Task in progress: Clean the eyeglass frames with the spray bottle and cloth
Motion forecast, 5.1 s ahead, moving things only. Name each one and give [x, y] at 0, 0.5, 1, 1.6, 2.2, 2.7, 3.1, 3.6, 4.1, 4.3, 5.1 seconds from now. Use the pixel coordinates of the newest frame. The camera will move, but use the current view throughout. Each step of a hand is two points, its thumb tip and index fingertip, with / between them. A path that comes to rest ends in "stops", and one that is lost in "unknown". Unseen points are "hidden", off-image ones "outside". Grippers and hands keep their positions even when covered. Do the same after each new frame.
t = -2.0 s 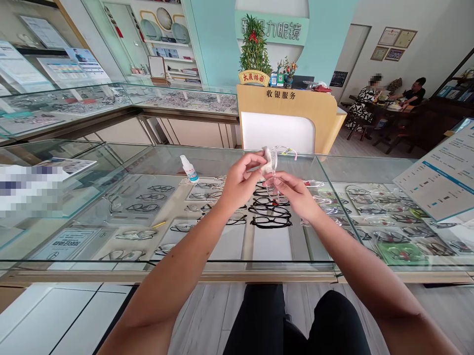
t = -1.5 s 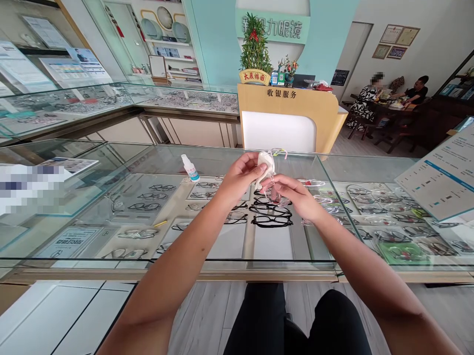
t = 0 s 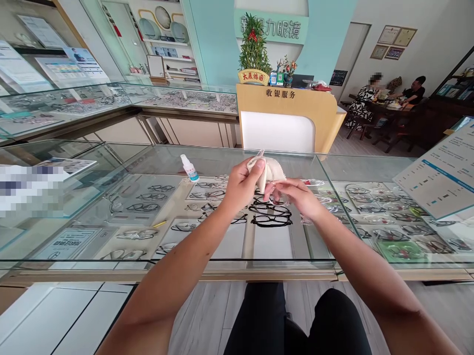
cream cleaning cloth: [269, 172] [270, 168] [269, 169] [270, 171] [278, 185] [275, 187] [273, 188] [276, 190] [279, 187] [281, 185] [276, 186]
clear pale pink eyeglasses: [267, 180] [272, 179] [271, 180] [271, 180] [281, 163] [279, 165] [279, 166] [278, 167] [279, 165] [282, 163] [285, 164]
left hand: [266, 160]/[264, 177] [273, 177]/[272, 169] [282, 182]/[270, 176] [266, 160]/[264, 175] [280, 172]/[274, 189] [283, 175]/[275, 190] [284, 180]/[284, 183] [290, 190]/[287, 181] [290, 194]/[287, 176] [290, 194]/[288, 179] [285, 176]/[283, 180]
right hand: [274, 185]/[264, 196] [281, 180]/[273, 190] [277, 183]/[269, 192] [277, 180]/[270, 192] [287, 170]/[273, 172] [282, 175]/[268, 173] [281, 176]/[267, 175] [280, 177]/[270, 176] [283, 173]/[271, 175] [285, 171]/[273, 173] [282, 171]/[267, 170]

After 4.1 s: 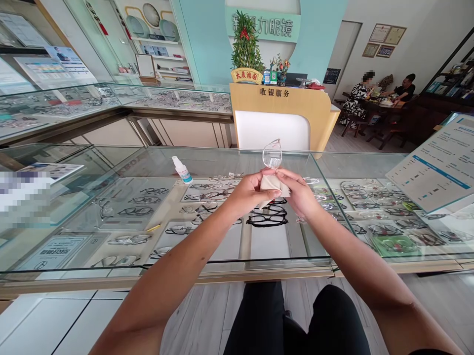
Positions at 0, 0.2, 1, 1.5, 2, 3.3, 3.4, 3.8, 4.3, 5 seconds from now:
cream cleaning cloth: [273, 186] [275, 185] [269, 186] [277, 182] [271, 186] [255, 181] [254, 181] [251, 182] [214, 145] [203, 104]
clear pale pink eyeglasses: [273, 165] [275, 163] [278, 164] [280, 160] [278, 164] [278, 173] [278, 173] [277, 174] [269, 124] [276, 68]
left hand: [284, 193]/[281, 175] [284, 193]/[282, 179] [278, 175]/[277, 180] [286, 186]/[281, 184] [275, 171]/[268, 189] [276, 182]/[257, 179] [277, 183]/[258, 180] [274, 181]/[253, 180] [255, 135]/[223, 134] [256, 94]/[221, 88]
right hand: [276, 172]/[264, 175] [278, 170]/[266, 173] [275, 171]/[260, 170] [282, 168]/[272, 167] [275, 173]/[264, 173] [281, 176]/[279, 190] [282, 176]/[280, 191] [283, 173]/[276, 181] [278, 147]/[296, 112] [293, 101]/[317, 55]

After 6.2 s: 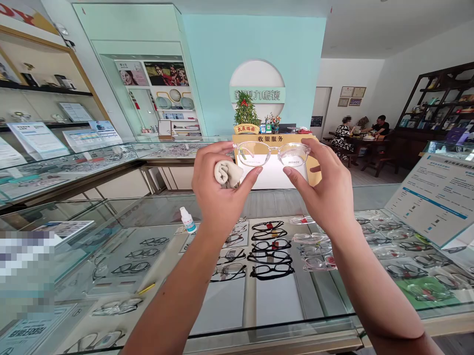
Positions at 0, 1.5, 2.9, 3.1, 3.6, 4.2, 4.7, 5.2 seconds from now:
cream cleaning cloth: [227, 174] [224, 170] [228, 179] [228, 180] [228, 179] [232, 183] [226, 175] [226, 173]
left hand: [258, 167]/[235, 166] [258, 165]/[231, 160] [262, 165]/[234, 169] [264, 167]/[234, 171] [266, 170]/[233, 170] [264, 170]/[237, 176] [259, 164]/[233, 166] [260, 164]/[234, 167]

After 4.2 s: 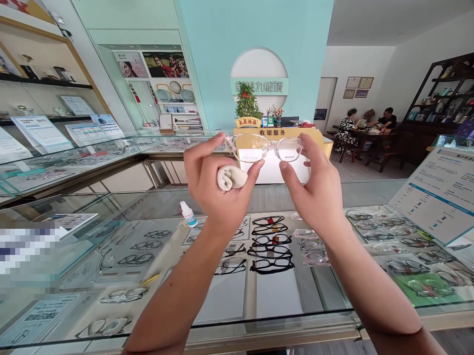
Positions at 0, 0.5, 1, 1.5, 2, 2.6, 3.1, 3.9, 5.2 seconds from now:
cream cleaning cloth: [230, 177] [224, 169] [224, 167] [220, 168] [220, 169] [220, 179] [224, 172] [246, 174] [253, 174]
clear pale pink eyeglasses: [271, 147] [267, 145] [266, 146] [264, 144] [264, 146] [266, 146] [268, 150] [282, 163] [277, 156]
left hand: [264, 164]/[235, 170] [259, 158]/[232, 160] [259, 158]/[232, 161] [255, 156]/[229, 161] [257, 157]/[228, 161] [258, 160]/[227, 167] [261, 161]/[232, 164] [275, 174]/[250, 168] [284, 168]/[271, 175]
right hand: [283, 165]/[294, 132] [285, 161]/[296, 128] [284, 162]/[295, 125] [305, 152]/[306, 124] [312, 145]/[300, 143] [312, 144]/[298, 138] [317, 144]/[297, 135] [290, 165]/[282, 167] [282, 162]/[274, 161]

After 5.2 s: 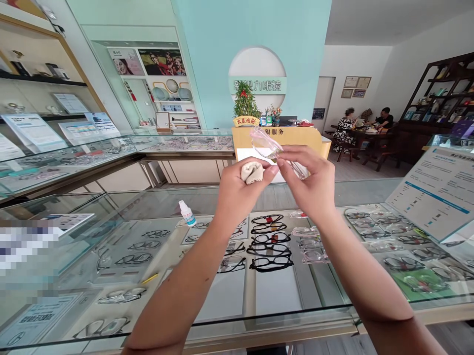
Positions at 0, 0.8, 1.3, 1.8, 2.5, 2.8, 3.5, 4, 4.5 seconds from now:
cream cleaning cloth: [252, 173] [247, 170] [299, 205] [306, 211] [304, 204] [302, 202] [259, 205] [263, 215] [265, 215]
clear pale pink eyeglasses: [276, 155] [272, 154] [312, 205] [312, 214] [309, 221] [309, 221] [309, 221] hidden hidden
translucent pink eyeglasses with red tag: [299, 214] hidden hidden hidden hidden [306, 210] [278, 203] [279, 212] [283, 213]
left hand: [283, 167]/[270, 174] [283, 169]/[270, 169] [308, 212]/[302, 213] [306, 219]/[304, 216] [304, 214]/[302, 205] [303, 214]/[301, 206] [274, 205]/[268, 204] [280, 214]/[276, 214] [283, 215]/[278, 217]
right hand: [281, 161]/[273, 160] [280, 177]/[266, 172] [344, 185]/[340, 186] [343, 197]/[333, 188] [336, 196]/[327, 190] [335, 197]/[327, 192] [329, 200]/[322, 197] [297, 216]/[295, 216] [284, 226]/[287, 222]

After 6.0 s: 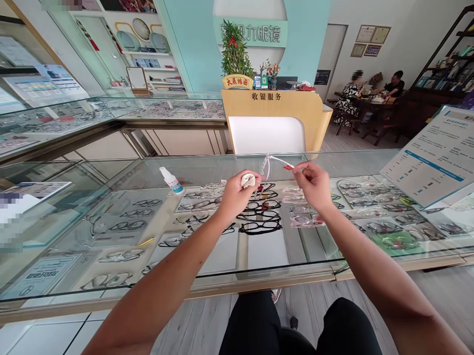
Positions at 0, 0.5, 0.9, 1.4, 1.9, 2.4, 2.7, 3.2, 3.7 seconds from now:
cream cleaning cloth: [247, 180] [255, 186] [258, 189] [260, 190] [252, 184] [246, 179] [252, 184] [258, 188] [255, 187]
translucent pink eyeglasses with red tag: [267, 174] [274, 177] [279, 176] [280, 178] [273, 177] [265, 170] [271, 175] [278, 179] [290, 171]
left hand: [264, 180]/[260, 180] [272, 183]/[268, 186] [274, 188]/[270, 190] [278, 191]/[273, 190] [273, 183]/[269, 183] [265, 176]/[260, 176] [272, 184]/[268, 185] [276, 188]/[274, 188] [260, 189]/[260, 175]
right hand: [293, 169]/[294, 172] [278, 183]/[284, 177] [278, 183]/[286, 171] [286, 186]/[287, 164] [289, 184]/[288, 174] [281, 185]/[281, 180] [266, 201]/[265, 180] [271, 193]/[268, 184] [281, 183]/[280, 175]

